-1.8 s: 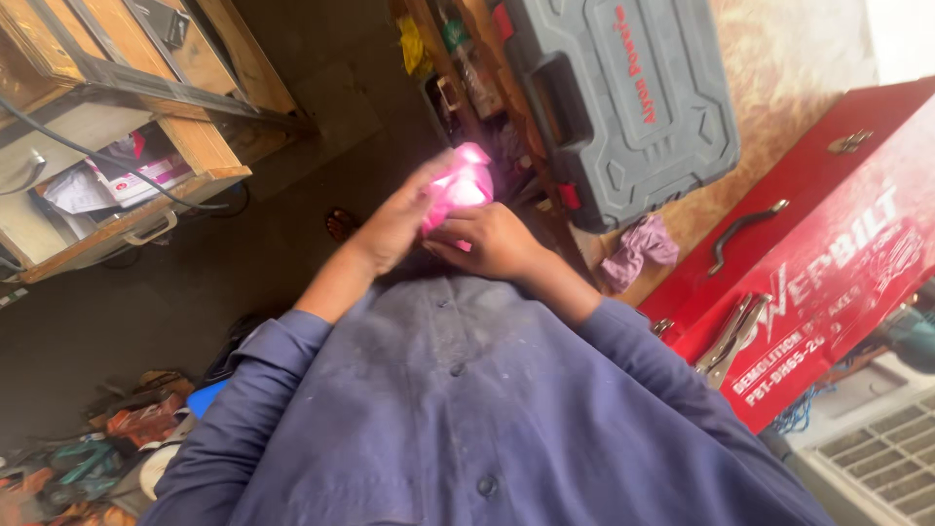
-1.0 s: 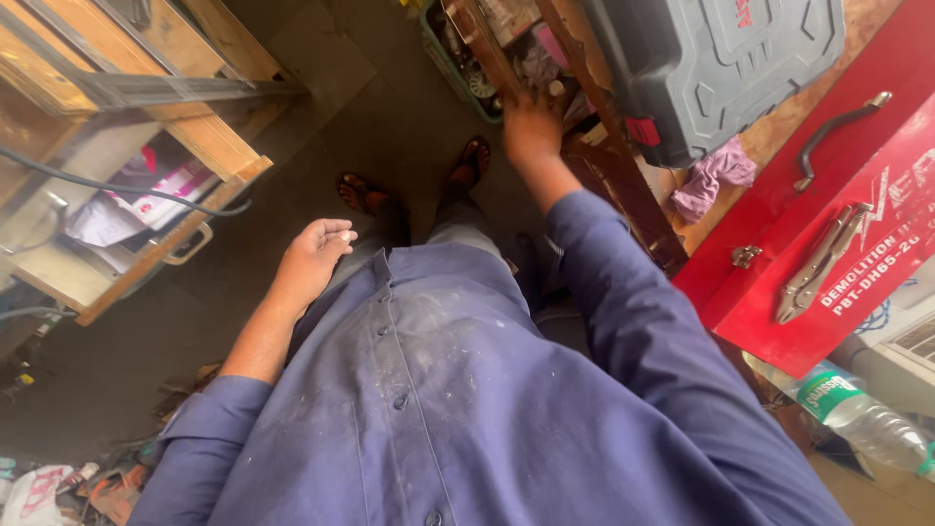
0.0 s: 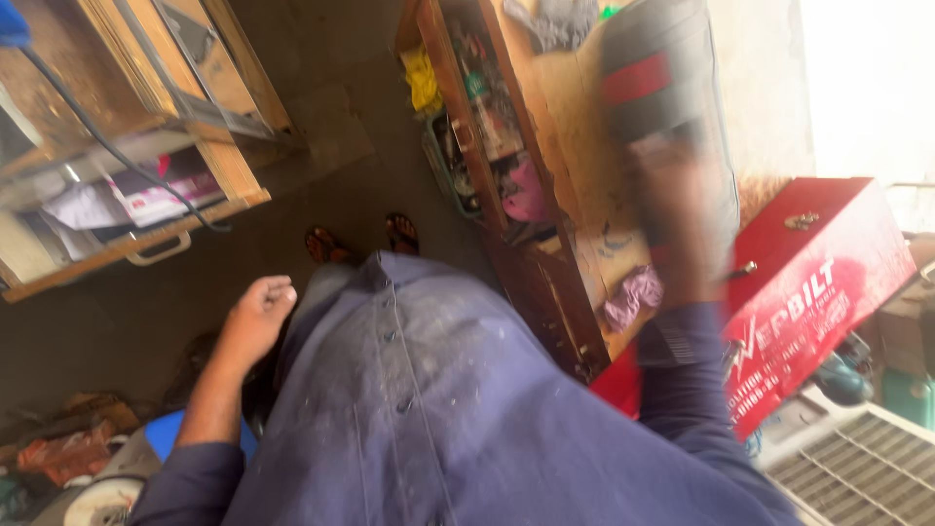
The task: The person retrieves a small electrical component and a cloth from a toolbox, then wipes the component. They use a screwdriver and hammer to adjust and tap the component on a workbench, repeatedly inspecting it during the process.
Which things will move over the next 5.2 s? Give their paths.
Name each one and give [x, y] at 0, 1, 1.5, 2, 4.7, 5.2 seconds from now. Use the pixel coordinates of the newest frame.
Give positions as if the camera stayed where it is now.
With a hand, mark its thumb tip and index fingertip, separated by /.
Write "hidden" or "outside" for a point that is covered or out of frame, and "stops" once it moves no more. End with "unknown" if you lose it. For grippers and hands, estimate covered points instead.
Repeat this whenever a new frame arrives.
gray plastic tool case: [669, 146] [735, 200] [781, 175] [771, 140] [670, 157] [670, 157]
long green-handled screwdriver: hidden outside outside outside hidden [312, 258]
left hand: [302, 279]/[296, 265] [572, 83]/[567, 78] unknown
right hand: [636, 114]/[662, 121] [702, 233]/[763, 207] [723, 208]/[788, 168] [718, 143]/[786, 112] [636, 247]/[657, 236] [356, 283]/[324, 223]

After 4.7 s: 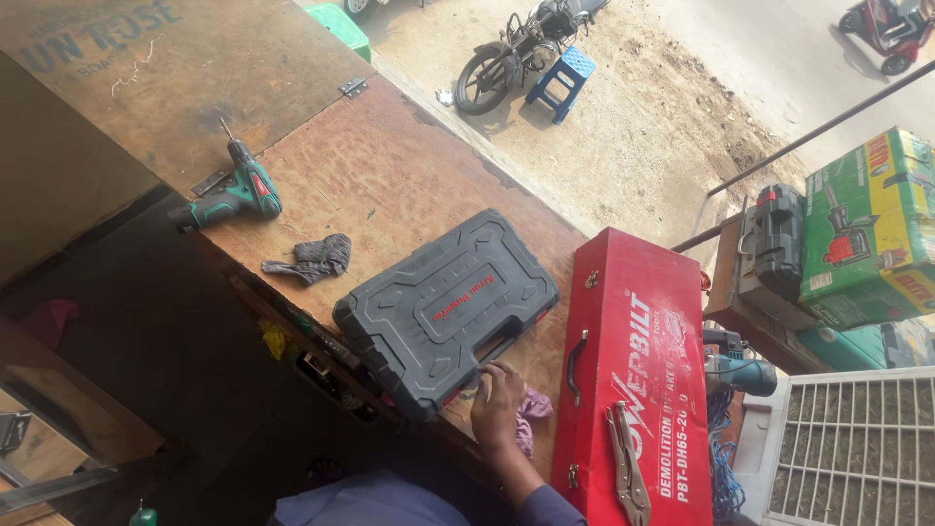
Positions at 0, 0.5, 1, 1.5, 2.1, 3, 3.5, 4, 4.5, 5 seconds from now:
left hand: [220, 481]/[222, 479] outside outside unknown
right hand: [468, 385]/[474, 367] outside outside unknown

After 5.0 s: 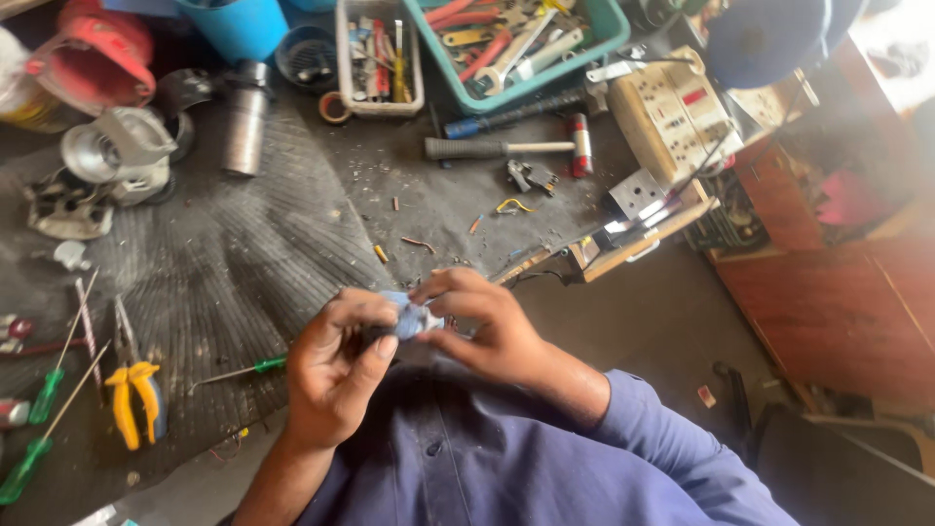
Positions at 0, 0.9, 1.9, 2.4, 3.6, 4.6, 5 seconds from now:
blue cloth rag: [409, 317] [468, 295] [467, 234] [445, 230] stops
small black electrical switch: [532, 177] [532, 177] [530, 176] [465, 265] [445, 373] [431, 344] [401, 345]
left hand: [382, 337]/[380, 314] [504, 363]/[493, 271] [479, 246]/[459, 241] [443, 293]/[432, 254] [445, 394]/[427, 352] [420, 368]/[411, 320] [375, 366]/[360, 325]
right hand: [426, 344]/[418, 312] [512, 215]/[476, 236] [535, 193]/[548, 160] [484, 279]/[491, 239] [446, 386]/[450, 337] [434, 364]/[440, 316] [393, 377]/[405, 315]

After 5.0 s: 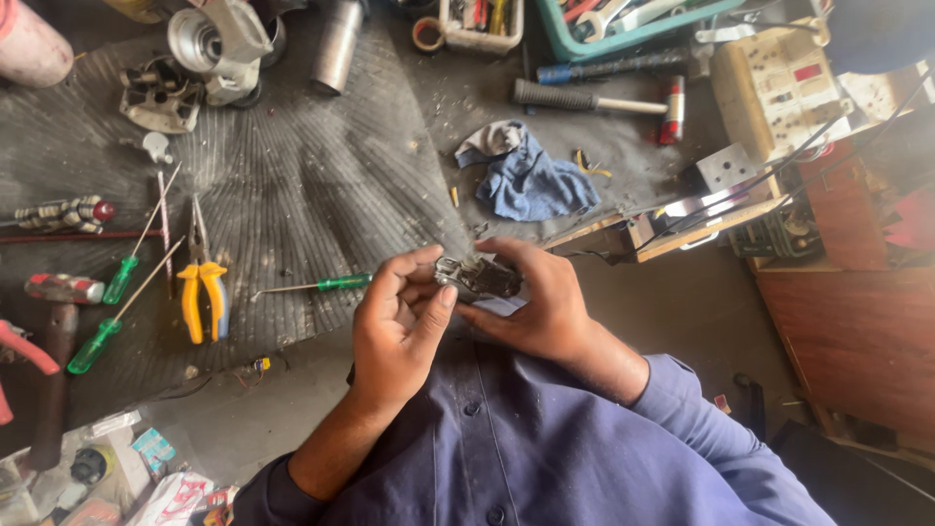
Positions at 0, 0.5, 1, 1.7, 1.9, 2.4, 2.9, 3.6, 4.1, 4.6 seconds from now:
small green-handled screwdriver: [323, 285] [323, 285] [323, 285] [323, 285] [323, 285] [323, 285] [323, 285] [323, 285] [325, 278] [180, 262]
small black electrical switch: [476, 278] [375, 249] [330, 224] [330, 224] [330, 224] [368, 240] [410, 258] [433, 253] [430, 217] [408, 230]
left hand: [450, 293]/[439, 251] [348, 264]/[338, 217] [528, 405]/[562, 435] [484, 306]/[494, 306] unknown
right hand: [462, 309]/[486, 247] [402, 266]/[390, 213] [365, 100]/[372, 61] [256, 462]/[136, 392] [0, 507]/outside [274, 436]/[242, 418] [428, 258]/[407, 237] [463, 240]/[402, 215] [444, 218]/[424, 160] [416, 247]/[409, 179]

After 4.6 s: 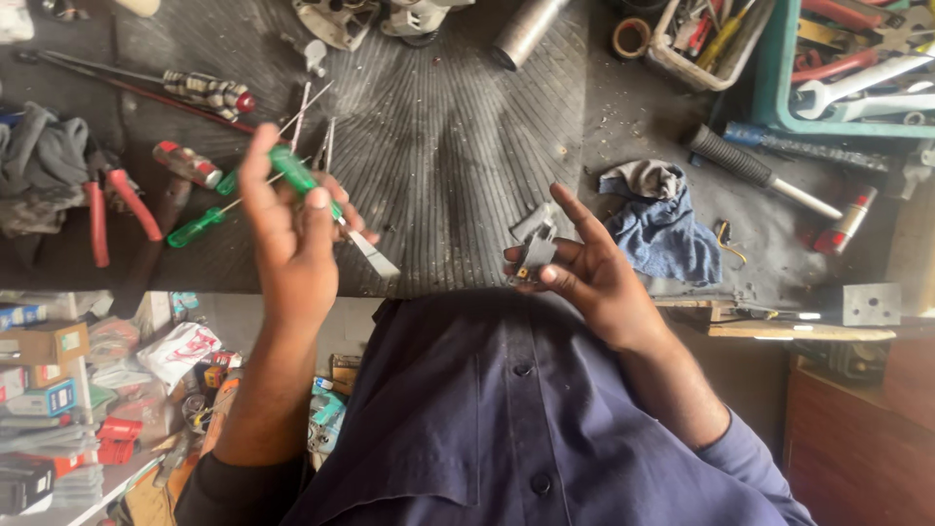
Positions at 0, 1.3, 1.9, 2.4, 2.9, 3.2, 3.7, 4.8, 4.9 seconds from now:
small green-handled screwdriver: [324, 202] [294, 217] stops
blue cloth rag: [660, 224] [670, 221] [462, 404] [379, 384] [611, 372] [650, 337] [664, 269] [149, 278] [159, 259]
small black electrical switch: [535, 243] [422, 196] stops
large screwdriver with red-capped handle: [172, 85] [185, 89] [202, 206] [357, 321] [437, 168] [557, 137] [595, 146] stops
yellow-handled long-nose pliers: [324, 153] [324, 153] [324, 153] [324, 153] [324, 153] [324, 153] [324, 153] [317, 202] [325, 201]
left hand: [327, 195]/[268, 135] [201, 116]/[187, 76] [198, 207]/[108, 148] [456, 388]/[435, 352] [460, 202]/[428, 142] [596, 78]/[569, 21] [605, 187]/[597, 169] [113, 301]/[151, 249] [128, 285]/[163, 237]
right hand: [544, 271]/[558, 192] [698, 239]/[722, 222] [458, 423]/[479, 367] [402, 378]/[410, 339] [606, 379]/[632, 352] [673, 333]/[676, 328] [681, 259]/[675, 225] [308, 261]/[341, 217] [324, 251]/[349, 220]

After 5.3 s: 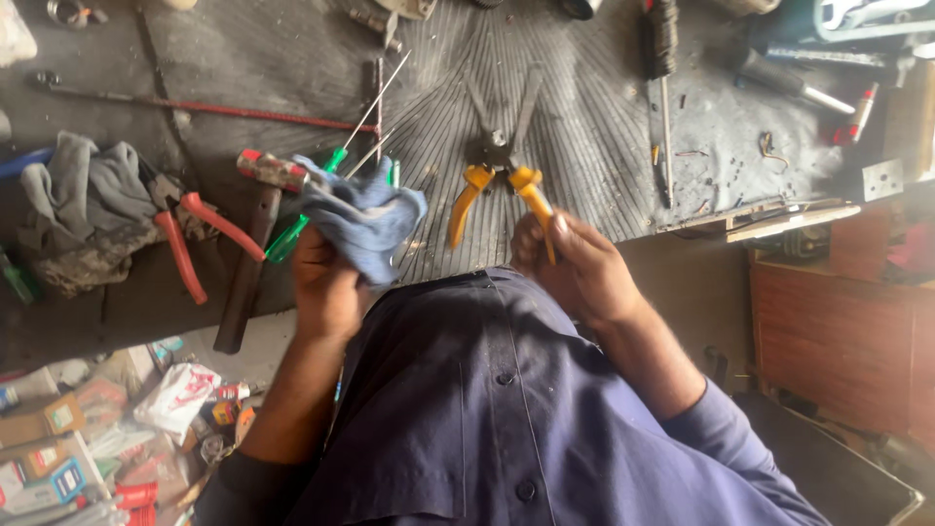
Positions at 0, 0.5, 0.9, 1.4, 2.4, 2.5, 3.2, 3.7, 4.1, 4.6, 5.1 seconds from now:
blue cloth rag: [362, 216] [496, 205] [506, 247] [528, 293] [534, 196] [546, 183] [561, 133] [637, 199] [569, 152] [597, 113] [602, 54]
yellow-handled long-nose pliers: [501, 172] [530, 175] [528, 180] [584, 216] [577, 146] [587, 138] [602, 129] [634, 145] [653, 155] [625, 181] [673, 178]
left hand: [365, 240]/[356, 212] [511, 225]/[502, 202] [513, 250]/[526, 256] [528, 281]/[548, 274] [545, 200]/[544, 171] [553, 195]/[564, 165] [577, 162]/[549, 116] [643, 176]/[648, 186] [573, 119]/[583, 100] [605, 112]/[611, 121] [615, 47]/[613, 45]
right hand: [551, 219]/[529, 236] [573, 237]/[554, 232] [552, 211]/[537, 218] [601, 235]/[577, 219] [587, 207]/[590, 191] [581, 211]/[591, 185] [612, 178]/[612, 172] [658, 176]/[642, 165] [689, 182]/[666, 173] [614, 237]/[635, 186] [698, 246]/[654, 220]

